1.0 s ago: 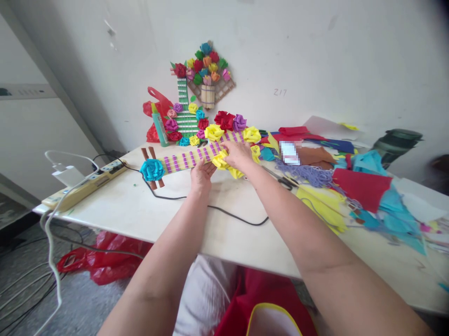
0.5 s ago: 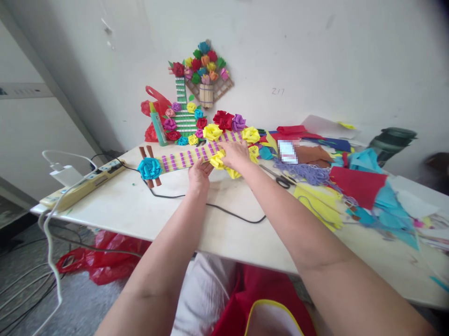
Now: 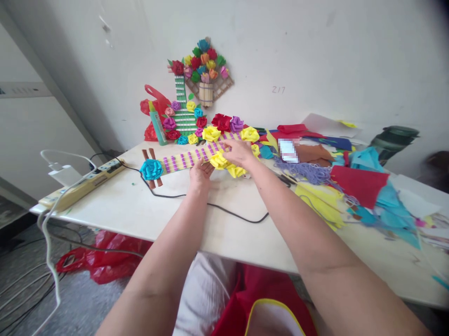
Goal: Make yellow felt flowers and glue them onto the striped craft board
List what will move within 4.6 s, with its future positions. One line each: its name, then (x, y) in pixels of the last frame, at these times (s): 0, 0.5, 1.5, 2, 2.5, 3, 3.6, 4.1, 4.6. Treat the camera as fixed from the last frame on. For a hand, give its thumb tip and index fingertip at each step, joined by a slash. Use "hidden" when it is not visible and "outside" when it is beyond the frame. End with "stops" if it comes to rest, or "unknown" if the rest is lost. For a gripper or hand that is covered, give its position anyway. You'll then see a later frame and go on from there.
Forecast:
right hand: (225, 153)/(219, 143) (229, 154)/(230, 164) (220, 171)/(217, 175) (248, 153)/(245, 149) (274, 150)/(274, 148) unknown

